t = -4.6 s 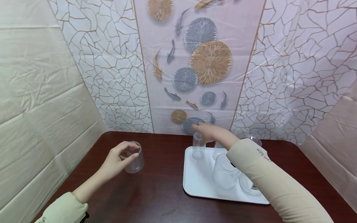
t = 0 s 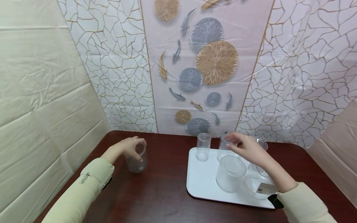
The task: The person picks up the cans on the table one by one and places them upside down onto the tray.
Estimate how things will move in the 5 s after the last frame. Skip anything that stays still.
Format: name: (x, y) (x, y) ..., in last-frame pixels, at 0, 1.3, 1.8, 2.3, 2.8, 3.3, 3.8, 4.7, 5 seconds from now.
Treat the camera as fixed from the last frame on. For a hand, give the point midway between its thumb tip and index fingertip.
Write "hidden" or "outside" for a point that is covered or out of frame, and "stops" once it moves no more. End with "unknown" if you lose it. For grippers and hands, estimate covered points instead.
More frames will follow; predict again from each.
wide clear plastic can: (137, 157) (154, 145) (157, 138) (163, 130) (170, 126) (178, 127) (184, 130) (201, 133) (205, 133)
left hand: (148, 153) (159, 141) (160, 132) (161, 123) (167, 120) (173, 122) (179, 124) (196, 128) (199, 129)
right hand: (229, 141) (229, 137) (231, 132) (231, 128) (231, 125) (227, 123) (226, 122) (225, 121) (222, 121)

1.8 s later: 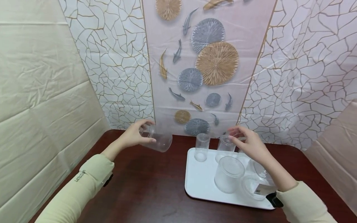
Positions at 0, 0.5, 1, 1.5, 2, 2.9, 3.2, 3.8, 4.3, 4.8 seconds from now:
wide clear plastic can: (156, 138) (163, 130) (170, 126) (178, 127) (184, 130) (202, 133) (205, 134) (210, 136) (209, 140) (207, 140)
left hand: (159, 132) (161, 123) (166, 120) (173, 122) (180, 124) (196, 129) (199, 130) (203, 132) (202, 134) (199, 135)
right hand: (231, 133) (231, 129) (231, 126) (227, 123) (226, 123) (225, 122) (222, 122) (218, 129) (219, 132) (216, 131)

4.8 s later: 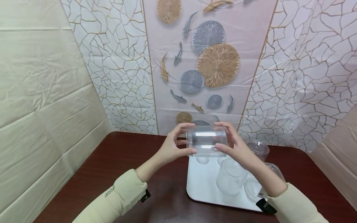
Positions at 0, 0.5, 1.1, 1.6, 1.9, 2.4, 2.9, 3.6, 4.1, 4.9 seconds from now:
wide clear plastic can: (208, 141) (205, 141) (202, 140) (203, 140) (204, 140) (203, 142) (201, 145) (198, 152) (198, 158) (200, 164)
left hand: (199, 136) (197, 136) (192, 135) (186, 135) (181, 137) (173, 142) (166, 148) (159, 152) (157, 156) (153, 158)
right hand: (217, 133) (216, 133) (213, 132) (213, 131) (215, 131) (214, 133) (210, 135) (203, 142) (198, 150) (198, 158)

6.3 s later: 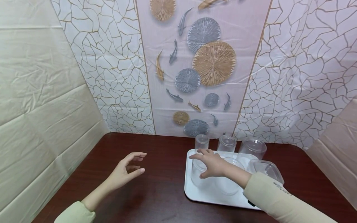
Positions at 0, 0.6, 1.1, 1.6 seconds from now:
right hand: (199, 166) (199, 167) (200, 154) (231, 125)

